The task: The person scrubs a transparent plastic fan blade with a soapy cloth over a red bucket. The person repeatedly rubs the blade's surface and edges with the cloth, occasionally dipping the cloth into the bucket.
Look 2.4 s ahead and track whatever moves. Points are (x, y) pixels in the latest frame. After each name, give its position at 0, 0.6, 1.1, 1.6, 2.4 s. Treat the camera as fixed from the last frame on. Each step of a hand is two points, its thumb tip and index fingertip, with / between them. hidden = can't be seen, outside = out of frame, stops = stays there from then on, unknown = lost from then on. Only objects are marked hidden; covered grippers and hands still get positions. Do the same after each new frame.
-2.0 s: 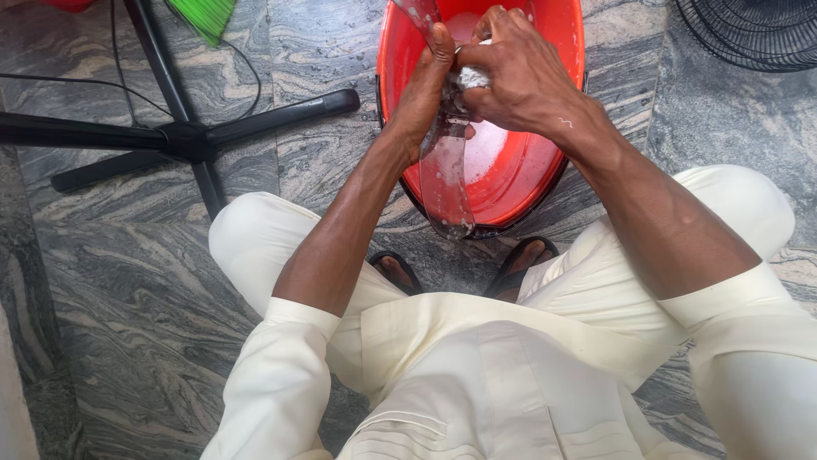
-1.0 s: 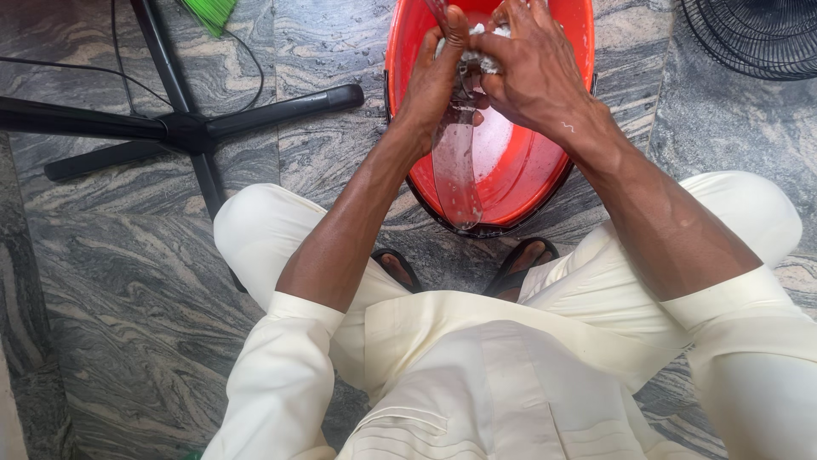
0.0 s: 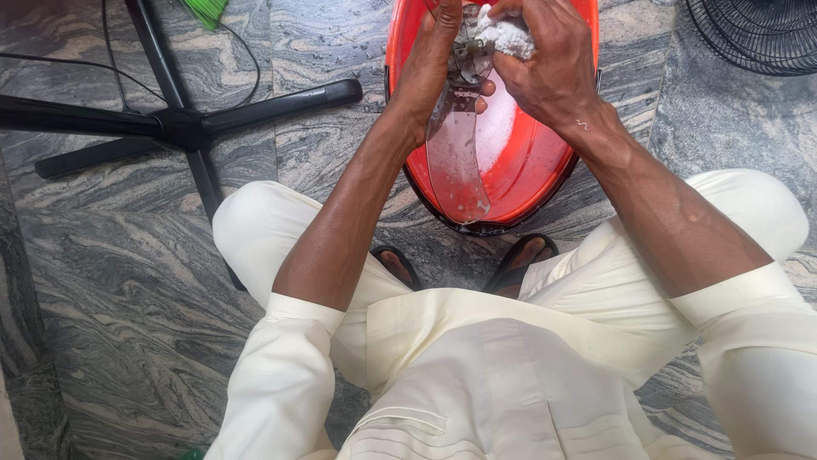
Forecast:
transparent plastic fan blade: (465, 54) (465, 51) (450, 44) (463, 55) (464, 47)
white soapy cloth: (507, 36) (504, 47) (523, 36) (492, 71) (519, 44)
left hand: (445, 12)/(474, 11) (449, 12)/(462, 8) (428, 3)/(449, 10) (447, 18)/(459, 11) (445, 16)/outside
right hand: (508, 52)/(500, 22) (497, 57)/(486, 27) (517, 44)/(506, 27) (488, 84)/(480, 60) (513, 35)/(498, 28)

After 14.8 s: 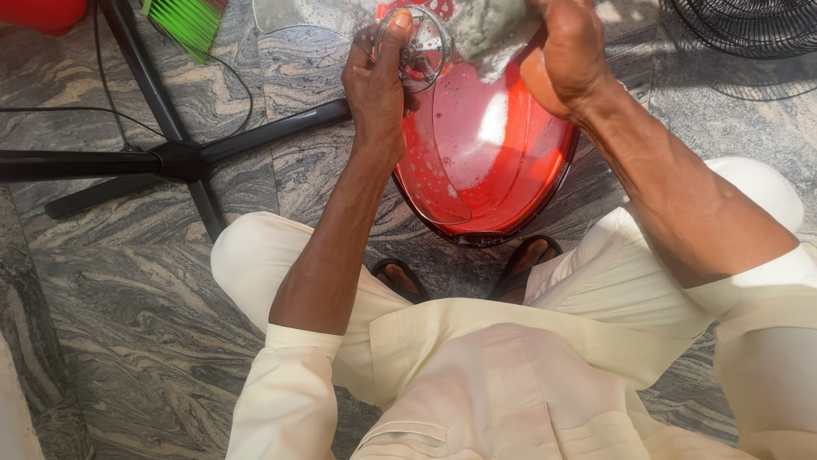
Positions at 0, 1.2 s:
right hand: outside (456, 45)/(457, 33)

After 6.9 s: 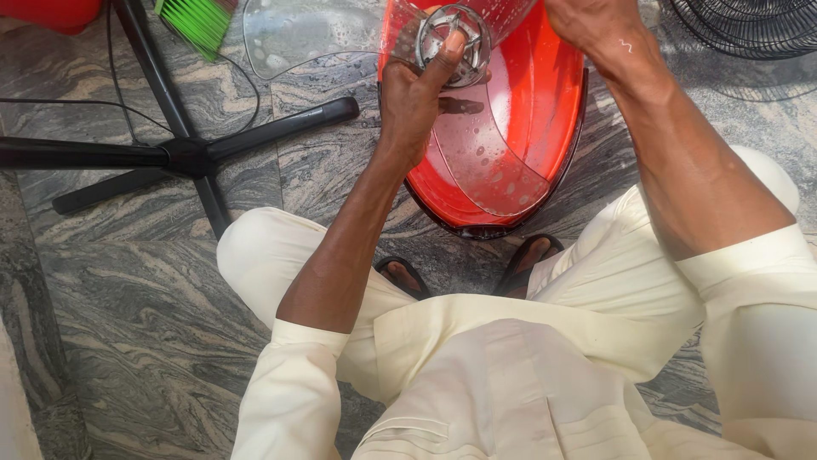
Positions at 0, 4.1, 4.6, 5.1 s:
transparent plastic fan blade: (451, 46) (444, 43) (442, 46) (433, 46)
white soapy cloth: hidden hidden (520, 51) (550, 14)
left hand: (452, 48)/(449, 22) (429, 26)/(450, 70) (425, 23)/(449, 69) (419, 23)/(443, 66)

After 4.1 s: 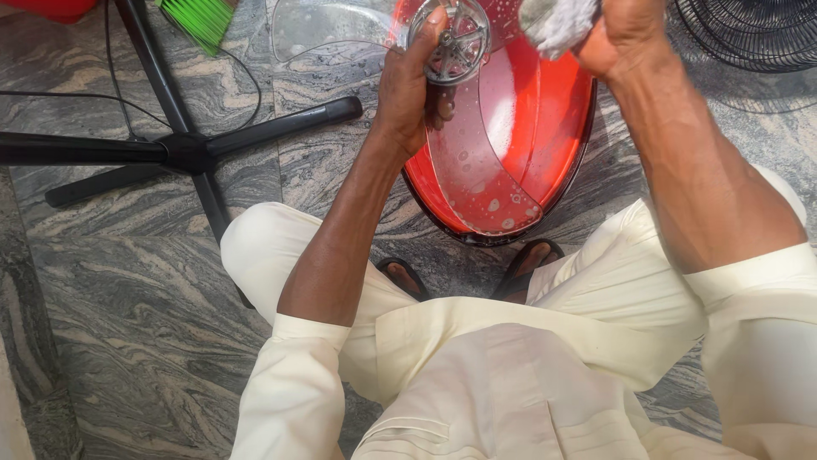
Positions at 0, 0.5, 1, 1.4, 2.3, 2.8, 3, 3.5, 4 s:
transparent plastic fan blade: (449, 41) (447, 44) (438, 43) (429, 30) (382, 32) (363, 22) (312, 16) (400, 33) (404, 31)
white soapy cloth: hidden (525, 51) (556, 15) (530, 44) (442, 51) (431, 54) (474, 45) (467, 49) (450, 94)
left hand: (435, 23)/(455, 68) (431, 20)/(453, 67) (425, 19)/(447, 64) (407, 7)/(423, 1) (393, 14)/outside (362, 6)/outside (314, 3)/outside (382, 19)/outside (359, 6)/(390, 35)

